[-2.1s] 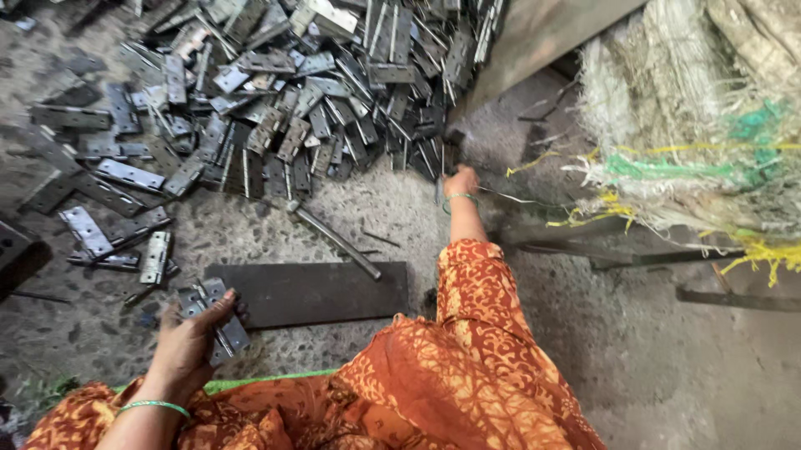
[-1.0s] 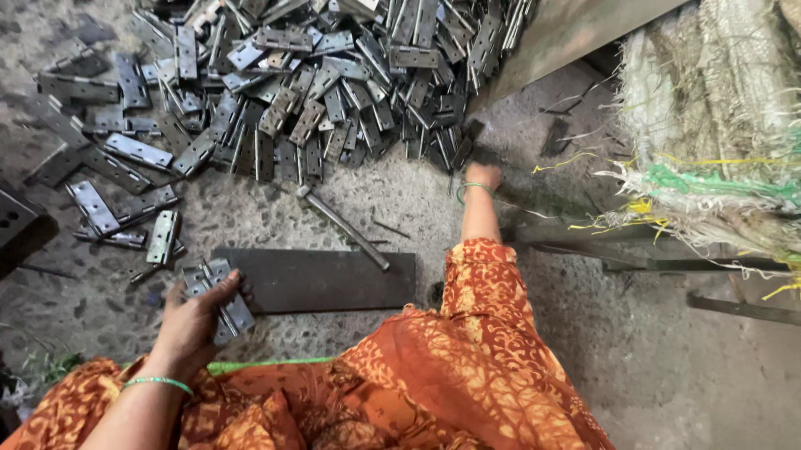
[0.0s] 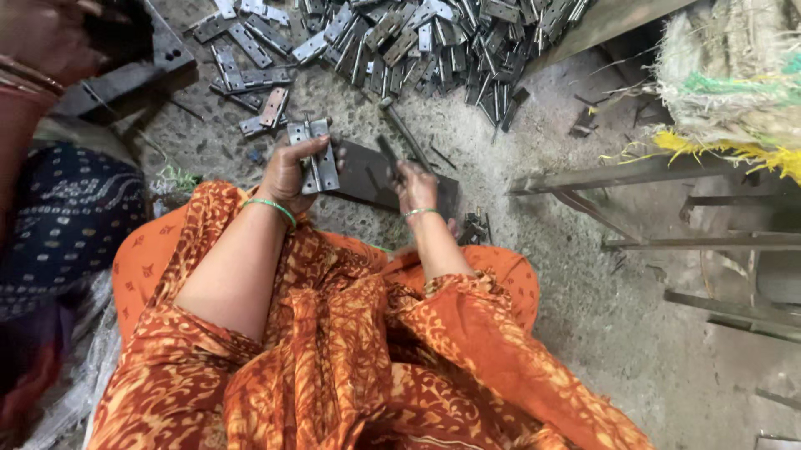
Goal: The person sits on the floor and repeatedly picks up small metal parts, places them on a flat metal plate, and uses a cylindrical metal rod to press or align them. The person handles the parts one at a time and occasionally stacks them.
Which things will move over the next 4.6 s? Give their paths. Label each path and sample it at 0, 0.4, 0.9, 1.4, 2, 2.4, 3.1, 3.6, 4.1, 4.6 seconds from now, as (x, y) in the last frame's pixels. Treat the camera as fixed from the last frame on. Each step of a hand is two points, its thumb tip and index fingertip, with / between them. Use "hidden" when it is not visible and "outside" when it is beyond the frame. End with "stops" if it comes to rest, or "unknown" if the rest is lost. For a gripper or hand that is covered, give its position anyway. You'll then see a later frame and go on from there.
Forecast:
cylindrical metal rod with a head: (407, 138) (407, 138) (407, 138) (407, 138) (407, 138) (407, 138) (407, 138) (407, 138) (406, 135) (403, 165)
stack of metal hinges: (314, 155) (301, 156) (322, 165) (326, 161) (343, 162) (343, 174) (312, 154) (307, 149) (303, 149) (297, 146)
single dark metal hinge: (389, 156) (388, 154) (379, 172) (379, 183) (378, 184) (370, 188) (390, 161) (354, 166) stops
left hand: (323, 141)/(329, 138) (318, 141)/(319, 140) (348, 161)/(335, 149) (361, 168)/(335, 142) (366, 166)/(346, 140) (363, 174)/(347, 153) (336, 137)/(324, 131) (326, 130)/(306, 123) (321, 130)/(306, 125) (315, 123)/(297, 118)
right hand: (398, 162)/(399, 161) (400, 156)/(400, 154) (369, 171)/(366, 165) (375, 182)/(367, 176) (383, 180)/(374, 177) (379, 184)/(376, 177) (388, 161)/(390, 143) (341, 195)/(343, 172) (423, 161)/(426, 149) (399, 178)/(398, 169)

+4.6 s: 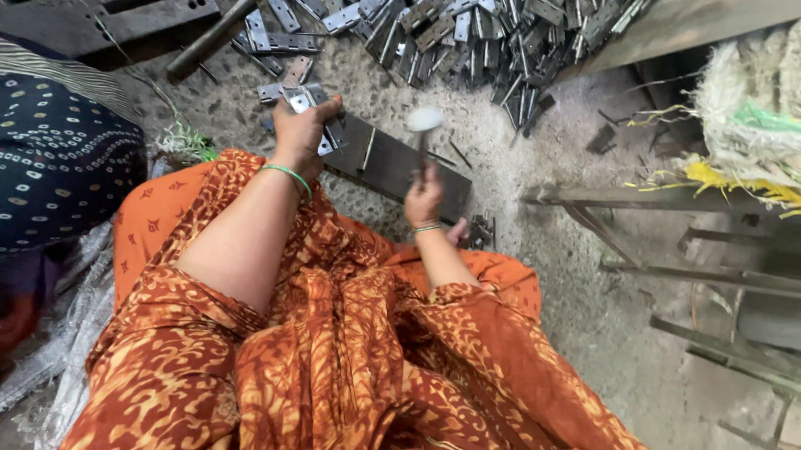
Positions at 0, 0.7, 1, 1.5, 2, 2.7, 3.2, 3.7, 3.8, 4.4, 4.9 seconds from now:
cylindrical metal rod with a head: (422, 155) (380, 155) (388, 154) (420, 137) (421, 144) stops
stack of metal hinges: (315, 119) (303, 112) (300, 113) (311, 114) (320, 123) (348, 137) (355, 151) (363, 156) (357, 156) (344, 160) (340, 162)
single dark metal hinge: (365, 150) (365, 150) (365, 150) (365, 150) (362, 158) (414, 149) (366, 140) (372, 144) (368, 147) hidden hidden
left hand: (337, 98)/(318, 89) (325, 91)/(304, 84) (324, 94)/(300, 85) (338, 103)/(315, 87) (327, 90)/(321, 87) (372, 143)/(344, 117) (377, 157)/(355, 134) (373, 168)/(371, 147) (367, 168)/(368, 147) (351, 168)/(359, 160) (358, 154)/(358, 154)
right hand: (412, 168)/(413, 158) (406, 181)/(402, 153) (408, 173)/(408, 160) (428, 160)/(440, 145) (364, 171)/(357, 117) (408, 157)/(425, 151) (375, 178)/(385, 169) (373, 195)/(378, 180) (370, 190)/(374, 174) (346, 187)/(354, 166) (346, 197)/(344, 171)

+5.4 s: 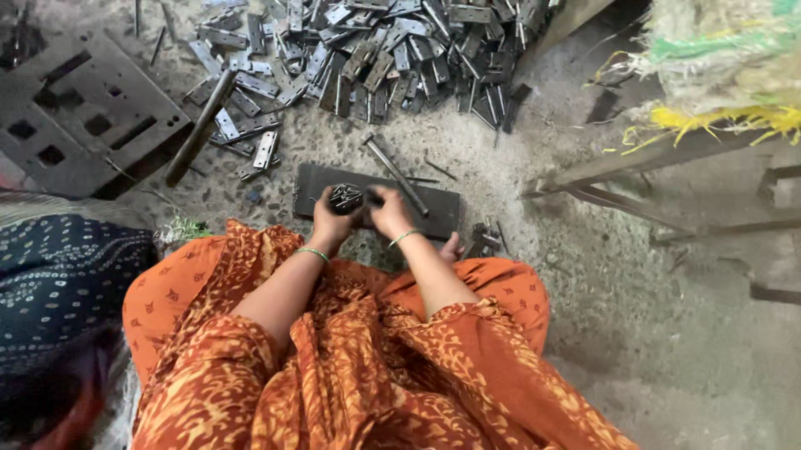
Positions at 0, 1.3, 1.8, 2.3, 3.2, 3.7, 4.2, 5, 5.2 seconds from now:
cylindrical metal rod with a head: (396, 175) (384, 172) (373, 181) (354, 198) (369, 181) (384, 168) (378, 163) (362, 159) (360, 155)
stack of metal hinges: (347, 199) (354, 194) (354, 195) (355, 194) (358, 194) (358, 196) (346, 191) outside hidden
left hand: (367, 206)/(348, 187) (368, 200)/(360, 179) (368, 200)/(359, 178) (365, 205)/(361, 177) (366, 204)/(361, 177) (363, 204)/(355, 179) (370, 193)/(345, 181) unknown
right hand: (370, 200)/(370, 183) (385, 203)/(388, 210) (379, 208)/(383, 216) (371, 212)/(380, 217) (380, 206)/(387, 218) (404, 185)/(411, 174) (403, 176)/(408, 161) (387, 151)/(389, 142) (387, 150)/(388, 142)

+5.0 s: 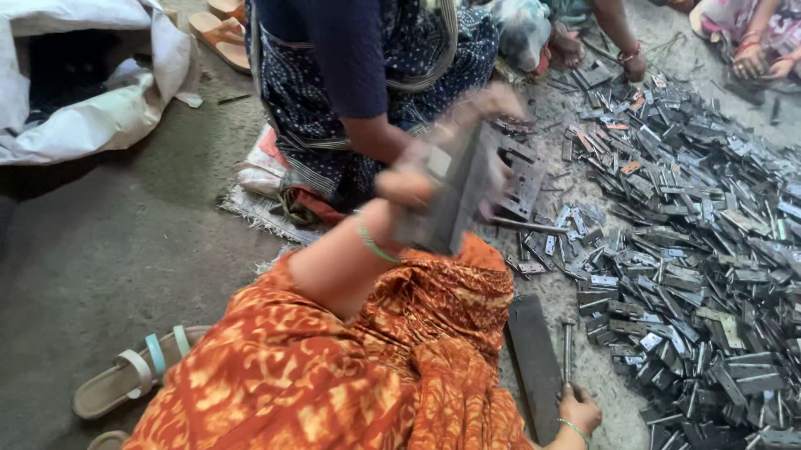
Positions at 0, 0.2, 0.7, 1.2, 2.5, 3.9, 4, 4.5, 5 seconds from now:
cylindrical metal rod with a head: (567, 359) (568, 356) (568, 359) (568, 360) (614, 391) (596, 373) (599, 372) (652, 395) outside
stack of metal hinges: (453, 185) (311, 75) outside outside hidden hidden hidden hidden hidden
left hand: (459, 202)/(537, 145) (318, 119)/(272, 63) outside outside (567, 353)/(617, 334) (520, 354)/(542, 332) (517, 353)/(540, 332) (515, 351)/(535, 332) (507, 356)/(526, 340)
right hand: (567, 377)/(573, 376) (566, 376)/(571, 375) (564, 379)/(568, 378) (567, 383)/(575, 381) outside (544, 411)/(550, 403) (548, 410)/(550, 404) (589, 425)/(570, 422) outside

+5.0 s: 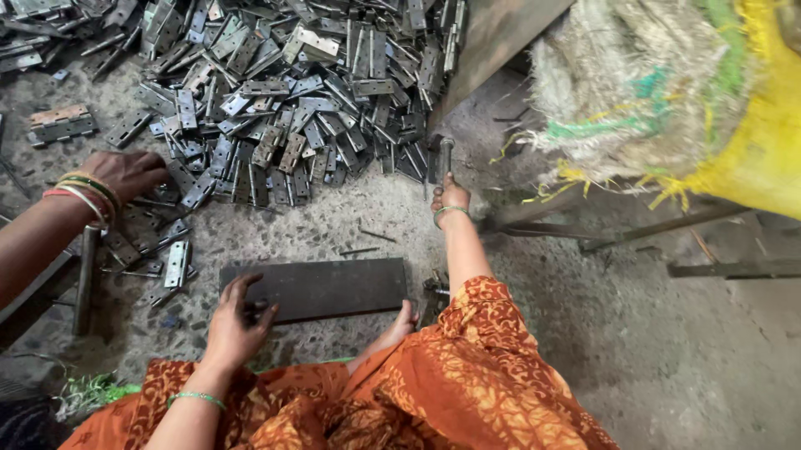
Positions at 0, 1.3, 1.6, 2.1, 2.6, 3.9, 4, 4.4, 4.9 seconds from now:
cylindrical metal rod with a head: (447, 166) (413, 201) (464, 186) (396, 190) (412, 172) (440, 183) (461, 190) (426, 181) (379, 207)
bunch of loose dark hinges: (407, 154) (399, 175) (394, 181) (389, 192) (367, 197) (374, 202) (374, 202) (374, 202) (363, 207)
right hand: (449, 170)/(441, 180) (397, 204)/(398, 206) (459, 181)/(455, 190) (392, 206)/(393, 204) (417, 182)/(413, 188) (440, 185)/(440, 188) (455, 188)/(457, 195) (418, 191)/(424, 192) (384, 220)/(387, 210)

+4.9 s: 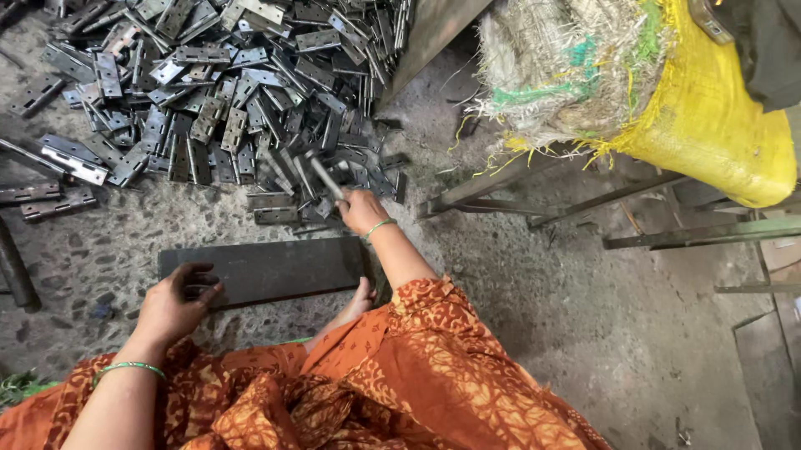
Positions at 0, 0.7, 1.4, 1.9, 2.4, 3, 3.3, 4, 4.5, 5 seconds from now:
cylindrical metal rod with a head: (329, 181) (411, 151) (345, 180) (376, 153) (347, 167) (307, 194) (413, 180) (326, 190) (385, 198) (339, 196)
bunch of loose dark hinges: (315, 188) (313, 199) (316, 195) (315, 196) (308, 205) (291, 207) (297, 208) (292, 205) (302, 208) (279, 204)
left hand: (216, 290)/(207, 269) (219, 300)/(209, 281) (223, 285)/(212, 264) (224, 286)/(213, 266) (227, 292)/(217, 272) (218, 283)/(207, 264) stops
right hand: (338, 201)/(341, 191) (406, 157)/(409, 162) (352, 209)/(356, 201) (375, 169)/(372, 178) (345, 183)/(350, 184) (329, 210)/(331, 205) (404, 182)/(410, 187) (342, 202)/(347, 205) (380, 216)/(384, 215) (352, 209)/(355, 208)

